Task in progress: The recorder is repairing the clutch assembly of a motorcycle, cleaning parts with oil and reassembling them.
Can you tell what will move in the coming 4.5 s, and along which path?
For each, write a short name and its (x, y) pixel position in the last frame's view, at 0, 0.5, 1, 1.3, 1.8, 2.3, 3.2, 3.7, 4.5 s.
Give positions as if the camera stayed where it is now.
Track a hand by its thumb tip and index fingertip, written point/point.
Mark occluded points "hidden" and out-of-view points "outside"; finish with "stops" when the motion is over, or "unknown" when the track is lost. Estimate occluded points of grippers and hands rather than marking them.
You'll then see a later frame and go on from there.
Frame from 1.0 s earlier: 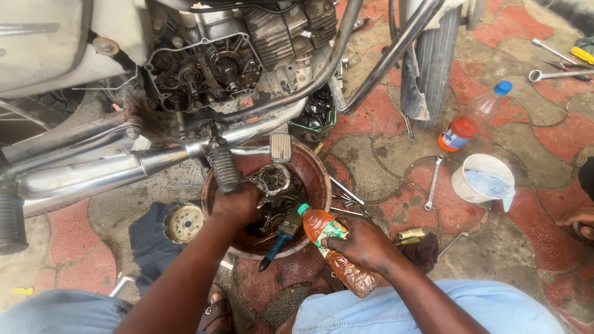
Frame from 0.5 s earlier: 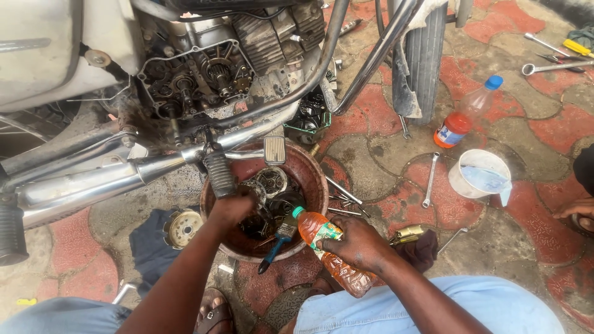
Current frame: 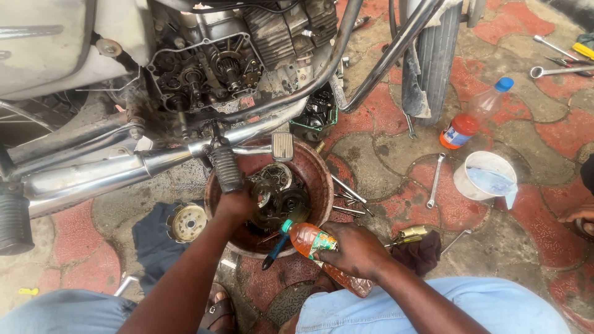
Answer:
left hand: (258, 196)/(252, 179) (257, 196)/(249, 196) (256, 192)/(246, 187) (256, 192)/(246, 185) (258, 198)/(253, 196) (256, 197)/(253, 194) (254, 197)/(251, 190) (252, 195)/(246, 195) (254, 198)/(250, 198)
right hand: (318, 257)/(325, 230) (316, 262)/(321, 237) (319, 267)/(319, 243) (319, 266)/(320, 242) (322, 255)/(325, 234) (319, 255)/(323, 232) (326, 257)/(328, 235) (326, 263)/(328, 243) (321, 259)/(324, 232)

